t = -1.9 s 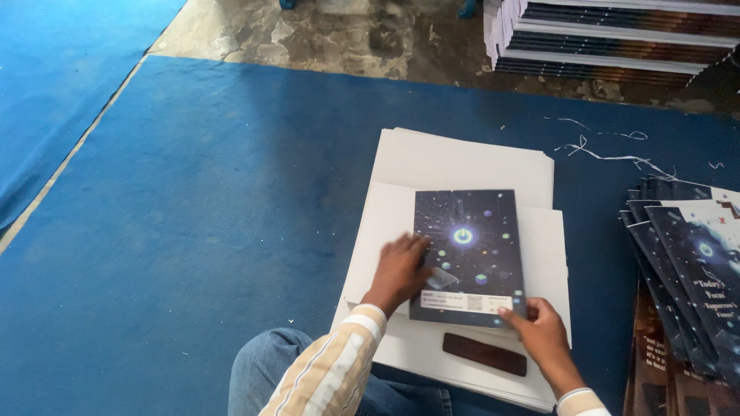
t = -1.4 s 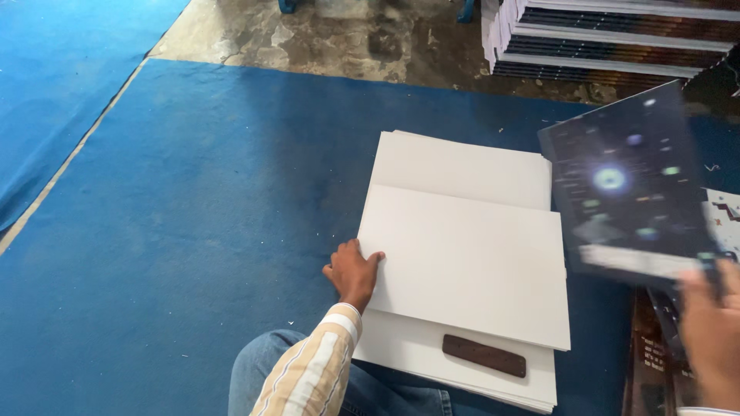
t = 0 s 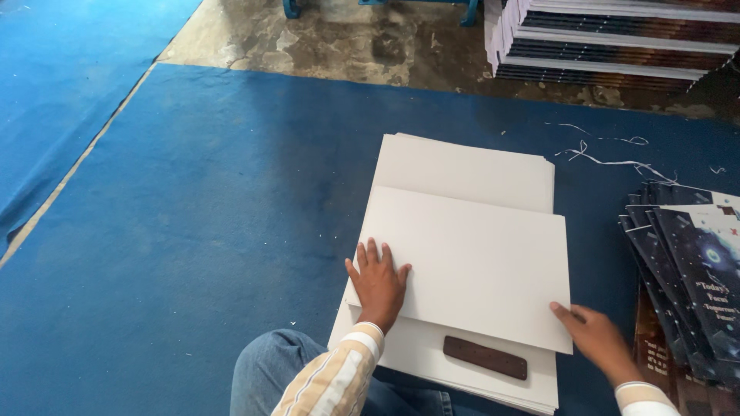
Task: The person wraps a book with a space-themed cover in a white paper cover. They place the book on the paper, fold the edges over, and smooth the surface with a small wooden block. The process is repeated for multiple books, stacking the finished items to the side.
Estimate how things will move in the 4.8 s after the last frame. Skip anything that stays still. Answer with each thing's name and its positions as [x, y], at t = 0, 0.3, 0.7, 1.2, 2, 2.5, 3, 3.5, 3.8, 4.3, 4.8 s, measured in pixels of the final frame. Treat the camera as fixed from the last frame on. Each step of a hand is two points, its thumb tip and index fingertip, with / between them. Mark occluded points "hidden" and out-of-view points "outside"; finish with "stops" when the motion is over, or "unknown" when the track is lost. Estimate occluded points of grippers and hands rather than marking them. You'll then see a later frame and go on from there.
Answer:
space-themed book cover with white inside: [465, 265] [472, 267] [466, 259] [477, 260] [496, 268] [509, 269] [495, 262] [497, 260] [488, 258] [478, 260] [476, 261]
left hand: [408, 265]/[384, 242] [417, 270]/[396, 247] [491, 328]/[466, 342] [392, 273]/[384, 282] [392, 268]/[387, 263] [410, 275]/[403, 261] [413, 276]/[407, 263] [412, 277]/[407, 262] [413, 275]/[405, 260] [412, 274]/[404, 261] [407, 269]/[406, 264]
right hand: [548, 300]/[566, 308] [554, 308]/[574, 312] [571, 299]/[572, 296] [579, 300]/[583, 293] [604, 300]/[608, 298] [624, 299]/[632, 291] [545, 263]/[560, 261] [520, 272]/[510, 256] [495, 278]/[523, 236] [485, 268]/[499, 237] [489, 271]/[508, 237]

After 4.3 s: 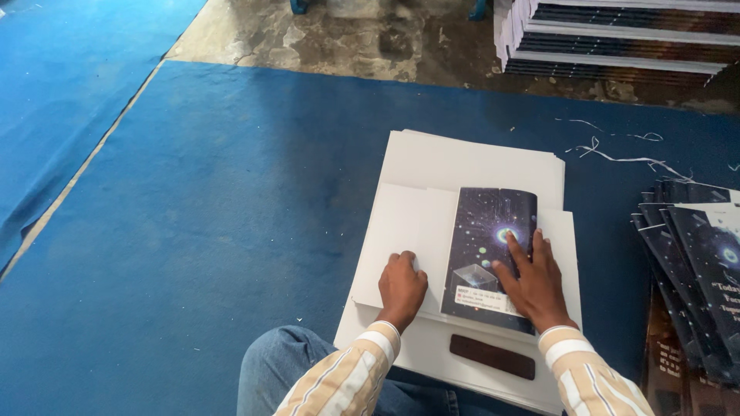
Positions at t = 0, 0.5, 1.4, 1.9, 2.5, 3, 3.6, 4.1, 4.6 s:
space-themed book cover with white inside: [486, 258] [484, 259] [472, 257] stops
left hand: [418, 272]/[411, 258] [414, 266]/[413, 261] [426, 270]/[416, 262] [419, 269]/[418, 260] [415, 269]/[418, 259] [423, 266]/[429, 255] [444, 309]/[431, 273] [444, 308]/[442, 252] [438, 307]/[451, 256]
right hand: [493, 266]/[507, 235] [496, 270]/[516, 235] [475, 266]/[497, 232] [467, 265]/[488, 229] [466, 268]/[487, 233] [464, 265]/[486, 236] [459, 259]/[484, 230] [458, 257]/[485, 226] [463, 265]/[487, 230]

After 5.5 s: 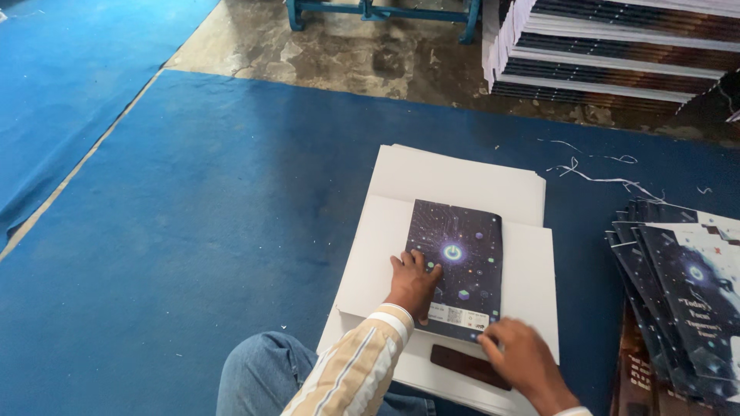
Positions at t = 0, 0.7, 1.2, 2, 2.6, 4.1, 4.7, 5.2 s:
small dark wooden block: [472, 367] [466, 367] [477, 335] [500, 277] [505, 241] [489, 286] [484, 330] [463, 359]
right hand: [482, 342]/[488, 338] [470, 373]/[471, 366] [476, 345]/[476, 322] [500, 282]/[502, 262] [502, 246]/[509, 233] [488, 292]/[489, 273] [483, 338]/[483, 317] [461, 368]/[458, 355]

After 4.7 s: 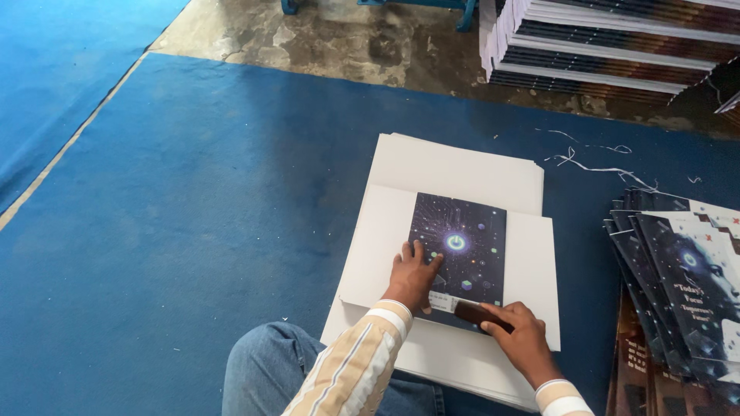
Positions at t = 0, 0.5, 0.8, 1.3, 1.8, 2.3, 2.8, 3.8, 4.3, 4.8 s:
space-themed book cover with white inside: [456, 262] [456, 262] [457, 261] [468, 266] [479, 269] [621, 215] [694, 262] [683, 286] stops
space-themed book cover with white inside: hidden hidden hidden hidden hidden [455, 264] [455, 264] [459, 267] [479, 269] [488, 268]
small dark wooden block: [483, 318] [463, 347] [467, 355] stops
left hand: [424, 312]/[441, 252] [424, 315]/[441, 254] [429, 316]/[439, 251] [443, 326]/[442, 252] [404, 277]/[366, 240] [397, 274]/[349, 240] [398, 274]/[352, 247] [377, 264]/[356, 242] [380, 256]/[373, 245] [392, 259]/[382, 241]
right hand: [482, 325]/[482, 306] [461, 356]/[458, 343] [471, 327]/[484, 316] [473, 314]/[521, 297] [489, 311]/[521, 297] [648, 273]/[660, 269] [723, 287]/[719, 271] [544, 301]/[571, 301] [561, 307]/[566, 311] [583, 301]/[595, 280]

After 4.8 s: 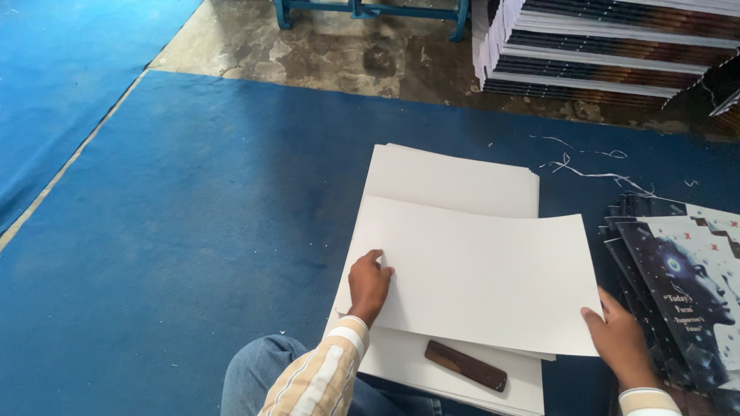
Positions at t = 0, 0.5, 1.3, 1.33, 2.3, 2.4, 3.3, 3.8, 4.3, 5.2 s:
space-themed book cover with white inside: [486, 276] [475, 276] [475, 271] [473, 271] [457, 273] [456, 272] [443, 269] stops
left hand: [390, 269]/[379, 251] [400, 272]/[386, 250] [399, 271]/[388, 253] [399, 271]/[388, 253] [384, 262]/[385, 253] [384, 261]/[385, 250] [400, 264]/[387, 251] [393, 263]/[387, 251] [389, 262]/[389, 244] [416, 298]/[413, 262]
right hand: [584, 308]/[595, 286] [545, 285]/[560, 271] [493, 282]/[493, 254] [491, 281]/[495, 252] [469, 278]/[494, 241] [467, 279]/[491, 242] [441, 275]/[465, 239] [438, 276]/[463, 241] [436, 276]/[460, 244] [436, 279]/[460, 248]

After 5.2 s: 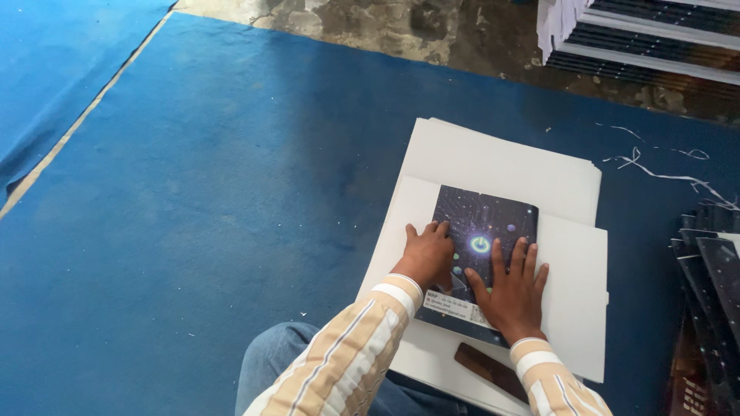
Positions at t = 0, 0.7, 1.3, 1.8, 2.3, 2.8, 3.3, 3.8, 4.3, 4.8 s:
small dark wooden block: [495, 373] [495, 373] [495, 373] [495, 373] [492, 369] [483, 373] [502, 338] [504, 340] [515, 325] [529, 272]
left hand: [445, 291]/[444, 252] [441, 299]/[445, 243] [443, 295]/[474, 244] stops
right hand: [468, 273]/[498, 242] [465, 274]/[509, 233] [479, 273]/[509, 240] [488, 272]/[505, 250] [490, 381]/[496, 364] [487, 381]/[482, 366] [500, 351]/[495, 320] [500, 350]/[500, 326] [511, 332]/[512, 309] [524, 277]/[530, 258]

